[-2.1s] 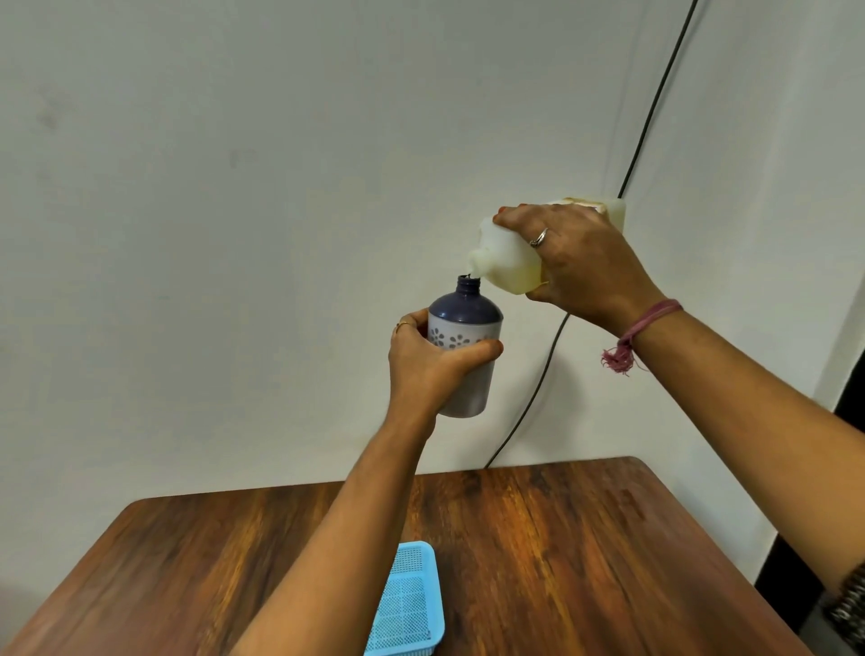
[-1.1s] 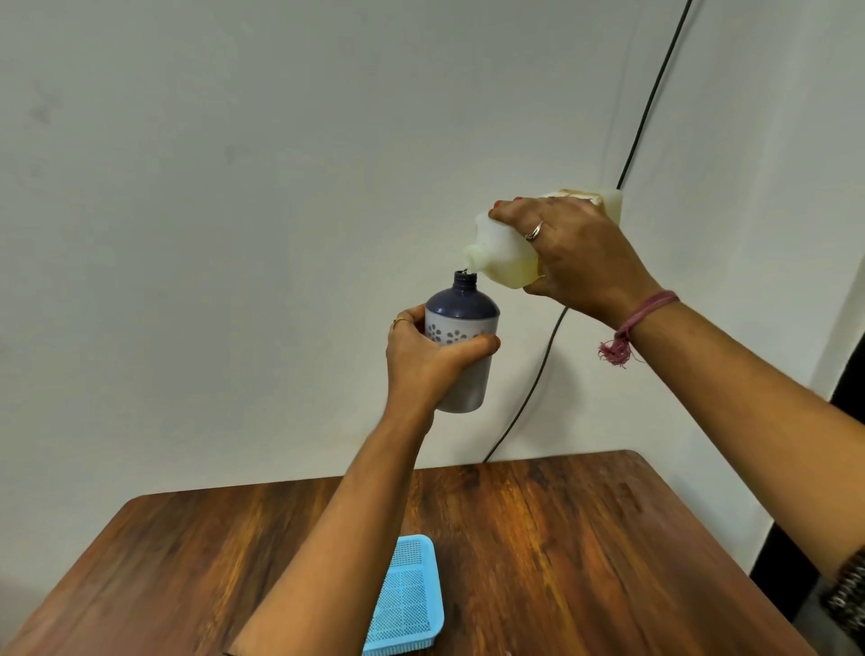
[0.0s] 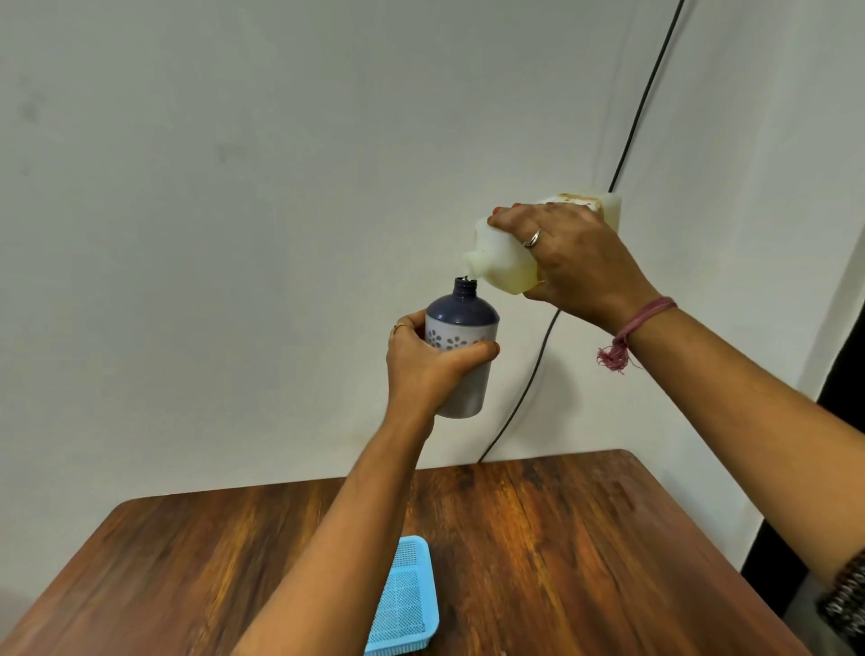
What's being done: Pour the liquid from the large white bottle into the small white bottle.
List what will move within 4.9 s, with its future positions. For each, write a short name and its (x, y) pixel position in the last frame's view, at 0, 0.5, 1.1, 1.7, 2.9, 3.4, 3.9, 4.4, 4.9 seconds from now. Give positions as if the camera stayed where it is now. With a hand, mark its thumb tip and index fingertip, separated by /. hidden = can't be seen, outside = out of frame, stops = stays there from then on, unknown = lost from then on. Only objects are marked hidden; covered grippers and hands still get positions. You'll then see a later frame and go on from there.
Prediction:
large white rectangular bottle: (538, 245) (538, 245) (542, 243) (542, 240) (542, 237) (545, 236) stops

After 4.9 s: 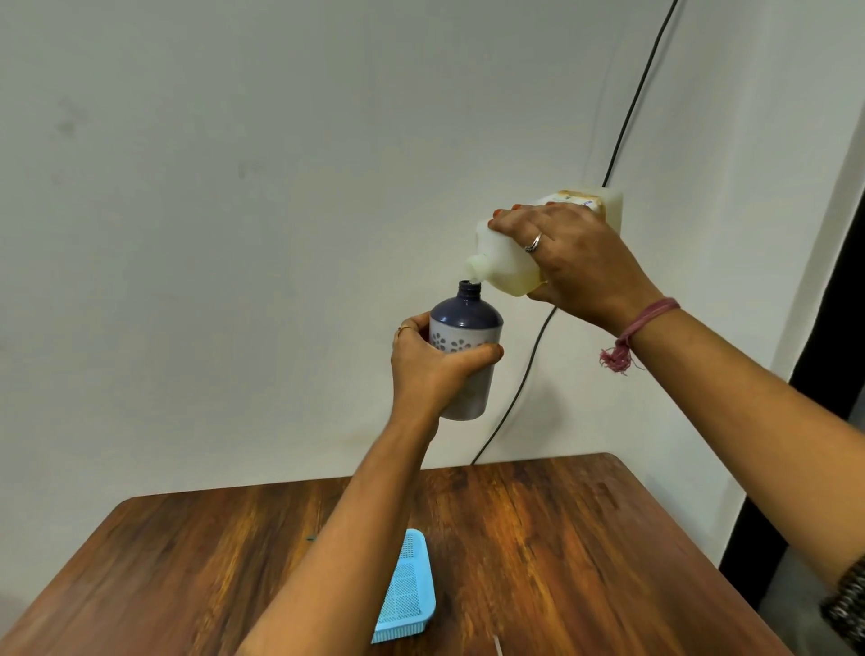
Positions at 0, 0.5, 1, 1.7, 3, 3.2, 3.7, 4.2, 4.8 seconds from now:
small white bottle with navy top: (466, 344) (467, 345) (465, 344) (463, 342) (449, 346) (446, 351) (428, 373) (404, 487) (325, 647)
large white rectangular bottle: (539, 245) (538, 246) (536, 248) (528, 247) (516, 267) (511, 280) (485, 309) (475, 445) (463, 627)
left hand: (499, 348)/(441, 312) (500, 349)/(443, 313) (498, 348)/(442, 313) (494, 346)/(439, 312) (481, 350)/(426, 318) (476, 355)/(422, 324) (457, 378)/(402, 344) (428, 501)/(382, 451) outside/(317, 609)
right hand: (535, 290)/(503, 223) (533, 289)/(501, 225) (533, 290)/(499, 228) (527, 289)/(491, 229) (511, 305)/(490, 236) (502, 317)/(488, 246) (480, 341)/(474, 275) (451, 456)/(486, 402) (432, 636)/(488, 587)

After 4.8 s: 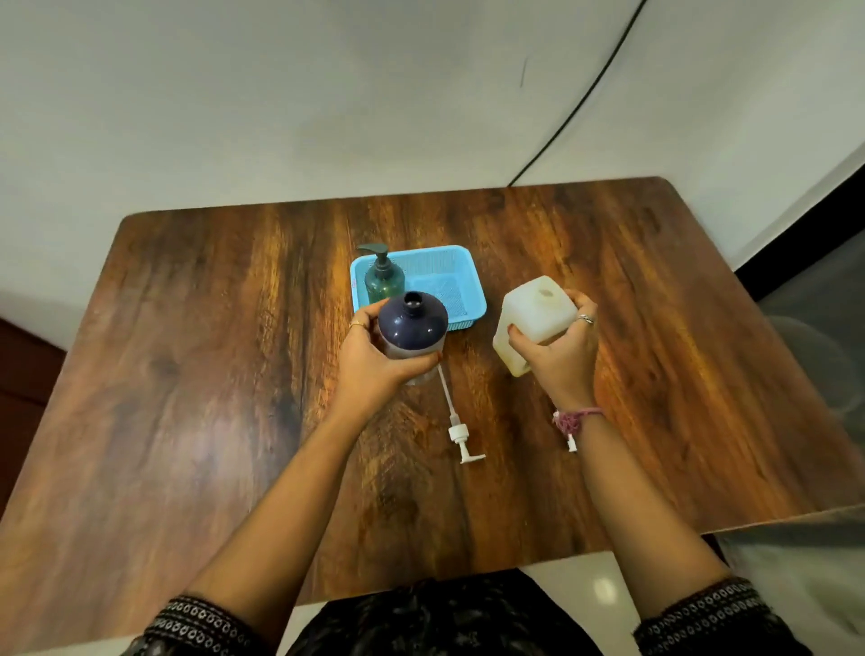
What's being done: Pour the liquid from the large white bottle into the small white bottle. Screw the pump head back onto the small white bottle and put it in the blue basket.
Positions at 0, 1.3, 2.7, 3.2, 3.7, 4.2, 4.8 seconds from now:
small white bottle with navy top: (412, 334) (394, 410) (470, 176) (511, 85) (535, 38) (547, 40) (553, 37)
large white rectangular bottle: (532, 322) (523, 370) stops
white pump head: (457, 429) (451, 430) outside outside outside outside outside
left hand: (436, 361)/(398, 305) (415, 440)/(381, 383) (506, 195)/(437, 126) (551, 98)/(472, 16) (585, 40)/outside (597, 46)/outside (604, 41)/outside
right hand: (506, 328)/(563, 290) (470, 440)/(443, 428) outside outside outside outside outside

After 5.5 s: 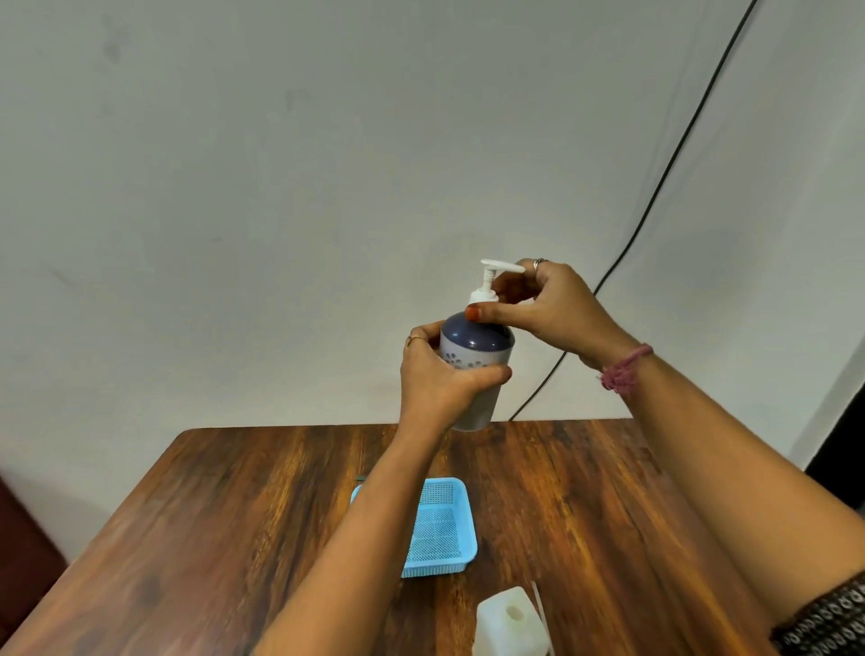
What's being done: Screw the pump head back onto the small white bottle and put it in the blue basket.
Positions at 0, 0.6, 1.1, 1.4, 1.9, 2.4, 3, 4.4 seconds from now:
small white bottle with navy top: (477, 363) (468, 365) (468, 373) (465, 373) (458, 380) (444, 394) (428, 451) (428, 510)
white pump head: (484, 293) (472, 298) (478, 302) (471, 305) (463, 317) (449, 341) (437, 410) (434, 485)
left hand: (507, 369)/(450, 322) (501, 372)/(442, 324) (503, 381)/(444, 331) (499, 380)/(440, 332) (500, 382)/(434, 341) (477, 405)/(420, 359) (424, 504)/(389, 455) (377, 557)/(371, 535)
right hand: (472, 308)/(488, 288) (478, 314)/(475, 279) (459, 317)/(464, 279) (466, 321)/(462, 298) (447, 330)/(461, 306) (442, 405)/(477, 336) (416, 456)/(446, 413) (419, 525)/(449, 491)

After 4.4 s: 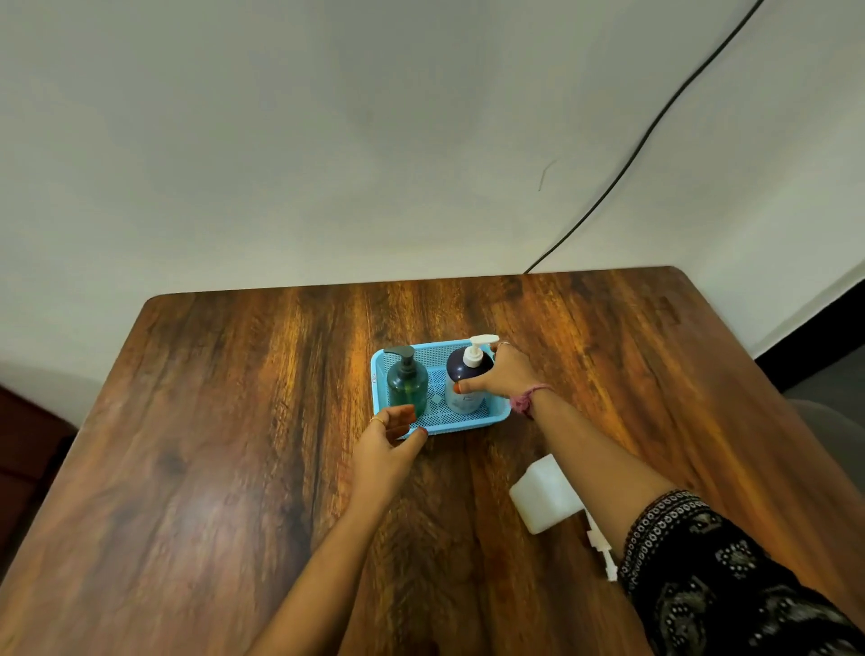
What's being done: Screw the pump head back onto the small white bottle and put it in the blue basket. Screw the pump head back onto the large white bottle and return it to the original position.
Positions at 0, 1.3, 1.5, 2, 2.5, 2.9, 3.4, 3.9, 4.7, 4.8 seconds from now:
large white rectangular bottle: (545, 495) (549, 481) (543, 454) (541, 369) (534, 323) (552, 312) (581, 293) (576, 288) (586, 283) (583, 281)
white pump head with cream collar: (597, 538) (616, 536) (641, 495) (848, 289) hidden hidden outside outside outside outside
left hand: (422, 429)/(411, 408) (583, 511)/(538, 449) (574, 478)/(531, 420) (583, 376)/(519, 296) (587, 317)/(503, 230) (607, 305)/(520, 211) (648, 282)/(561, 196) (642, 269)/(546, 175) (660, 263)/(556, 174) (655, 259)/(555, 172)
right hand: (456, 391)/(481, 354) (607, 538)/(580, 527) (620, 487)/(597, 476) (686, 273)/(666, 230) outside outside (677, 151)/(631, 111) (650, 175)/(640, 134) (668, 156)/(637, 105) (663, 155)/(641, 105)

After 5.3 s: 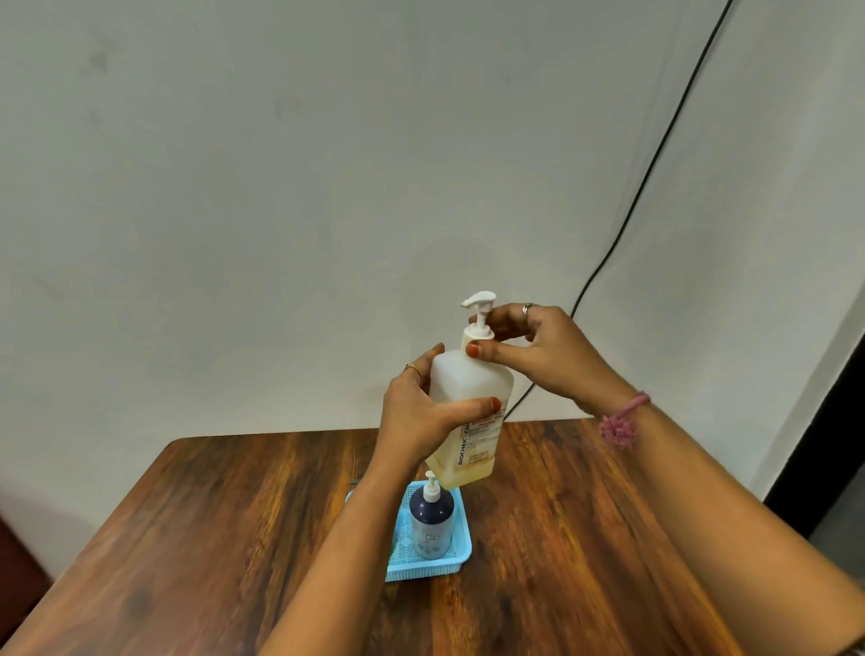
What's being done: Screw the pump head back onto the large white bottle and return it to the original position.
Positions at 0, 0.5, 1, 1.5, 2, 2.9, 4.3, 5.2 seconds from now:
large white rectangular bottle: (468, 415) (463, 418) (462, 419) (463, 428) (457, 431) (396, 427) (621, 419) (649, 431)
white pump head with cream collar: (478, 333) (472, 339) (473, 341) (469, 350) (467, 355) (403, 358) (625, 377) (651, 407)
left hand: (496, 403)/(443, 346) (489, 406)/(437, 348) (487, 408)/(443, 352) (485, 417)/(439, 360) (481, 422)/(437, 365) (411, 421)/(391, 373) (633, 425)/(601, 386) (655, 440)/(634, 414)
right hand: (469, 345)/(471, 321) (452, 356)/(467, 330) (439, 353)/(465, 330) (455, 367)/(463, 327) (452, 364)/(444, 340) (385, 427)/(436, 367) (638, 424)/(640, 391) (672, 435)/(662, 417)

